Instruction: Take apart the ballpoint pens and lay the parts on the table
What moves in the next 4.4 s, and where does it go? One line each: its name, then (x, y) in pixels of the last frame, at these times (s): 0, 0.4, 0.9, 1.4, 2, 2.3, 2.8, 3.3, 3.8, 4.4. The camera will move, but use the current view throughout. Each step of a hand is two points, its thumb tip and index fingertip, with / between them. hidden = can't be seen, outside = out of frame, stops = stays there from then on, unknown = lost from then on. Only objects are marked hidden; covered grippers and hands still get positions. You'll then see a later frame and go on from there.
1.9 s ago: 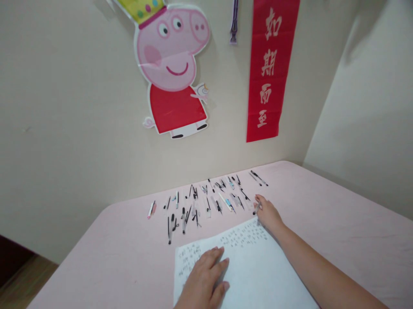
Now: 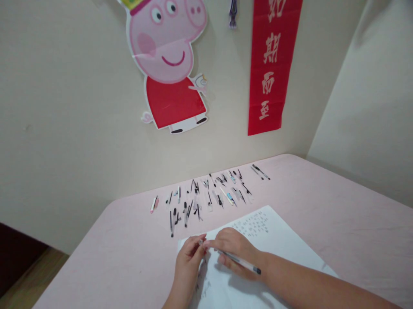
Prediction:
clear pen with black end: (239, 261) (232, 244) (231, 244) (230, 243) (230, 239) (230, 239) (230, 237) (218, 231) (251, 177) hidden
left hand: (207, 243)/(207, 238) (211, 251)/(216, 243) (213, 252)/(218, 245) (214, 253)/(220, 250) (216, 254)/(222, 245) (215, 256)/(221, 245) (215, 252)/(221, 246) (209, 245)/(211, 239) (211, 248)/(211, 240) (214, 250)/(213, 243)
right hand: (219, 261)/(204, 246) (223, 251)/(207, 238) (222, 249)/(207, 236) (221, 248)/(206, 238) (218, 243)/(204, 241) (217, 244)/(204, 241) (218, 243)/(206, 236) (227, 212)/(228, 219) (257, 179)/(253, 178) unknown

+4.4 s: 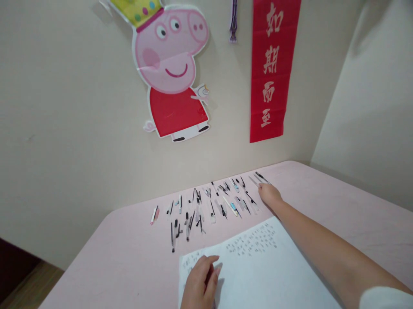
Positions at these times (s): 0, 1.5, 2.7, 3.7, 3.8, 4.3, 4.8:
clear pen barrel: hidden (234, 211) (227, 231) (201, 249) (201, 249) (199, 248) (188, 248)
black ink refill: (251, 198) (251, 198) (251, 198) (251, 198) (251, 198) (252, 200) (225, 220)
left hand: (219, 268)/(218, 260) (218, 267)/(221, 264) (217, 252)/(218, 248) (211, 249)/(213, 248) (211, 249)/(213, 248) (206, 247)/(205, 245) (193, 243)/(193, 240)

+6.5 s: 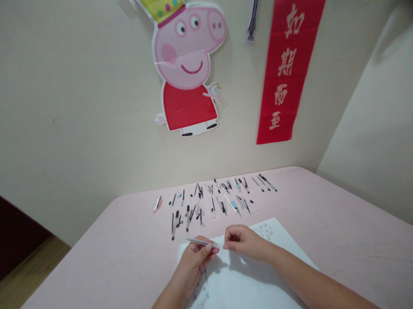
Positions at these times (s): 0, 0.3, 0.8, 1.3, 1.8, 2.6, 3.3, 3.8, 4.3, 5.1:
clear pen barrel: (201, 242) (203, 244) (197, 238) stops
black ink refill: (203, 243) (204, 244) (197, 238) stops
small black pen end cap: (252, 202) (252, 202) (252, 202) (251, 202) (251, 204) (249, 206) (228, 223) (221, 231) (215, 235) (215, 237)
left hand: (213, 245)/(212, 245) (214, 246)/(213, 247) (203, 238)/(202, 239) (202, 238)/(201, 239) (202, 238)/(201, 238) (202, 237)/(201, 237) (201, 236)/(200, 234) (201, 236)/(201, 235) (203, 236)/(201, 235) (208, 237)/(206, 236)
right hand: (222, 248)/(229, 247) (220, 249)/(229, 248) (254, 208)/(248, 202) (253, 209)/(248, 205) (254, 208)/(248, 204) (252, 207)/(247, 205) (227, 225)/(224, 223) (218, 234)/(221, 231) (214, 236)/(217, 234) (214, 239)/(215, 239)

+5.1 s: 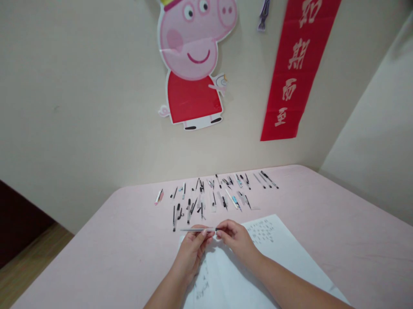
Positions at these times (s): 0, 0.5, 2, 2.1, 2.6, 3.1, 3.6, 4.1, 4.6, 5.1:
right hand: (215, 232)/(216, 232) (215, 232)/(217, 233) (218, 230)/(222, 241) (218, 229)/(224, 244) (218, 232)/(219, 236) stops

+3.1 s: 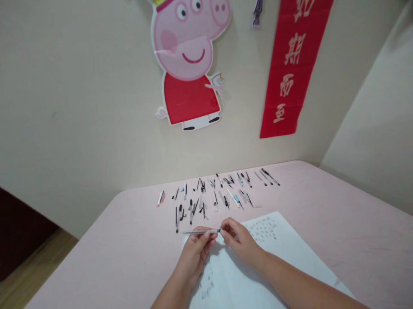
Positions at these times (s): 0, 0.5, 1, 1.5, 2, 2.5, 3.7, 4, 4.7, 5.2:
right hand: (221, 231)/(222, 234) (221, 229)/(223, 237) (221, 230)/(223, 237) (221, 231)/(223, 236) (221, 231)/(222, 235) (221, 232)/(222, 238) (225, 237)/(215, 229) (218, 238)/(221, 244) (225, 230)/(227, 237) (227, 218)/(231, 227)

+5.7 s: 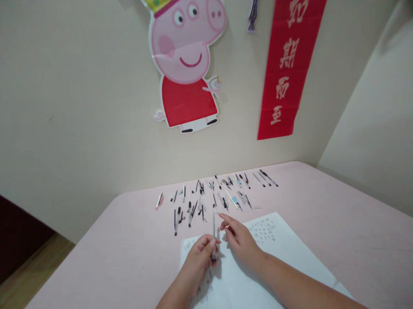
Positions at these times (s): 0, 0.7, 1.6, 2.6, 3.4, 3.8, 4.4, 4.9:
clear pen barrel: (214, 236) (233, 235) (234, 224) stops
small black pen end cap: (214, 259) (239, 253) (239, 218) stops
left hand: (217, 239)/(219, 244) (235, 267)/(242, 267) (235, 280)/(238, 257) (235, 279)/(234, 251) stops
right hand: (227, 231)/(218, 216) (226, 228)/(222, 223) (227, 231)/(228, 232) (227, 236)/(226, 239) stops

